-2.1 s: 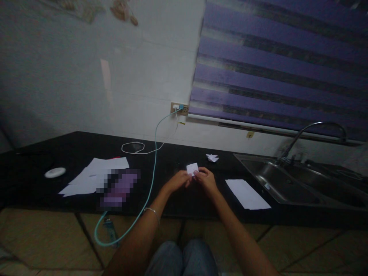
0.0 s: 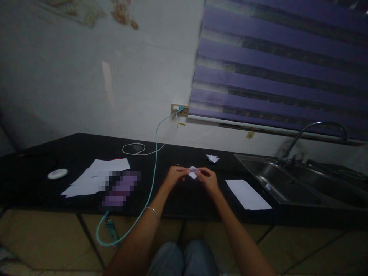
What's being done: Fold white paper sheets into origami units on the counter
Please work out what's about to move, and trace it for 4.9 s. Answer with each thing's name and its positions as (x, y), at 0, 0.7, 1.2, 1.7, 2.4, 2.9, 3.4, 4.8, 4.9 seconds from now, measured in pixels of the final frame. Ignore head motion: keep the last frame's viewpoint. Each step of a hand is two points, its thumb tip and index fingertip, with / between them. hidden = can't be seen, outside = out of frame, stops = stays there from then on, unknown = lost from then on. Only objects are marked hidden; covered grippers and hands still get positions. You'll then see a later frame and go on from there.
left hand: (191, 171)/(191, 171) (192, 172)/(192, 174) (192, 171)/(192, 169) (193, 173)/(192, 169) (191, 171)/(191, 177) (192, 172)/(191, 180) (192, 171)/(189, 177) (190, 172)/(192, 171) (190, 172)/(192, 171)
right hand: (196, 172)/(196, 170) (195, 173)/(192, 172) (196, 172)/(198, 168) (195, 173)/(196, 173) (194, 173)/(194, 181) (198, 171)/(197, 176) (196, 172)/(195, 177) (198, 172)/(197, 170) (198, 172)/(197, 171)

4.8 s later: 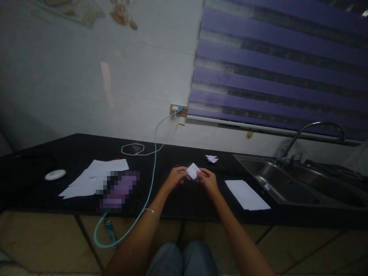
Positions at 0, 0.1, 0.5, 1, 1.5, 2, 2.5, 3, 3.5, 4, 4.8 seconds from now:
white folded origami paper: (193, 171) (193, 171) (192, 173) (191, 176) (192, 175) (190, 175) (191, 176) (191, 178) (191, 179) (190, 177) (192, 172)
left hand: (189, 172)/(191, 171) (189, 172)/(191, 171) (189, 170)/(192, 170) (189, 174)/(191, 173) (191, 173)/(193, 173) (192, 175)/(193, 178) (192, 174)/(192, 179) (191, 173)/(190, 181) (191, 172)/(190, 184) (188, 169)/(189, 183) (189, 169)/(189, 173)
right hand: (197, 172)/(196, 170) (196, 172)/(196, 171) (196, 173)/(195, 170) (195, 177)/(193, 171) (197, 176)/(193, 173) (196, 172)/(193, 172) (193, 175)/(193, 176) (193, 176)/(193, 176) (193, 174)/(193, 178) (194, 173)/(192, 174) (197, 171)/(196, 171)

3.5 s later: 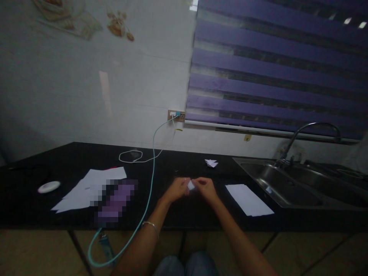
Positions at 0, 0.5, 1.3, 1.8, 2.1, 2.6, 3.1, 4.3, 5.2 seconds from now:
left hand: (191, 178)/(190, 191) (187, 175)/(188, 190) (189, 175)/(189, 179) (190, 180)/(191, 188) (191, 186)/(193, 189) (194, 188)/(194, 190) (194, 188)/(194, 188) (192, 181)/(193, 181) (194, 185)/(193, 194)
right hand: (193, 180)/(192, 184) (194, 179)/(192, 180) (197, 177)/(196, 176) (192, 181)/(191, 183) (191, 183)/(192, 183) (193, 180)/(194, 184) (194, 179)/(193, 181) (196, 182)/(193, 181) (192, 181)/(191, 184)

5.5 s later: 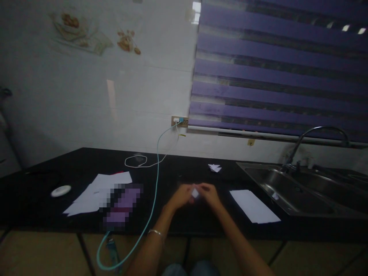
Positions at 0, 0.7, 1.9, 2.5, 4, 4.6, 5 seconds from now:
white folded origami paper: (195, 192) (196, 185) (193, 182) (192, 181) (197, 194) (201, 187) (200, 187)
left hand: (195, 185)/(196, 196) (192, 179)/(194, 183) (196, 183)/(191, 177) (194, 180)/(195, 186) (200, 192)/(197, 202) (200, 194)/(197, 203) (199, 188)/(199, 196)
right hand: (196, 186)/(195, 188) (202, 181)/(201, 182) (203, 180)/(201, 182) (200, 184)/(199, 184) (197, 186)/(197, 190) (203, 180)/(204, 186) (203, 180)/(202, 184)

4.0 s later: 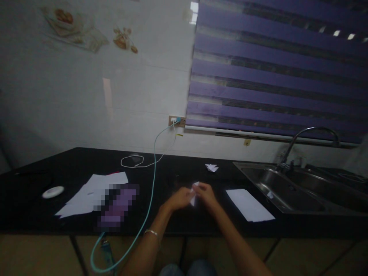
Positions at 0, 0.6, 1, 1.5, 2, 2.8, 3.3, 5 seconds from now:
white folded origami paper: (194, 194) (198, 186) (197, 187) (192, 186) (192, 187) (193, 186) (191, 191) (211, 169)
left hand: (196, 191)/(194, 202) (197, 194)/(193, 203) (195, 187)/(195, 195) (191, 181)/(195, 187) (192, 183)/(195, 193) (194, 187)/(196, 192) (188, 190)/(191, 183) (196, 191)/(193, 194)
right hand: (194, 186)/(193, 189) (200, 180)/(200, 186) (200, 180)/(199, 184) (193, 188)/(195, 186) (193, 189)/(194, 187) (194, 187)/(192, 187) (191, 191)/(189, 190) (217, 172)/(216, 173)

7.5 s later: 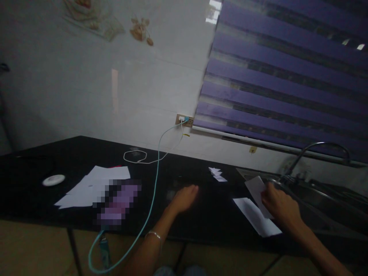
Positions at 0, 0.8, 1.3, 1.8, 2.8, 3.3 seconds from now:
white paper sheet: (258, 195) (199, 193) (201, 192) (203, 199) (200, 189) (200, 189)
left hand: (199, 189)/(198, 195) (189, 177)/(195, 186) (193, 185)/(193, 181) (196, 186)/(198, 189) (197, 189)/(196, 190) (197, 190)/(196, 190)
right hand: (263, 192)/(266, 192) (201, 187)/(201, 184) (203, 188)/(203, 182) (203, 187)/(201, 184) (200, 188)/(198, 187) (201, 186)/(199, 188)

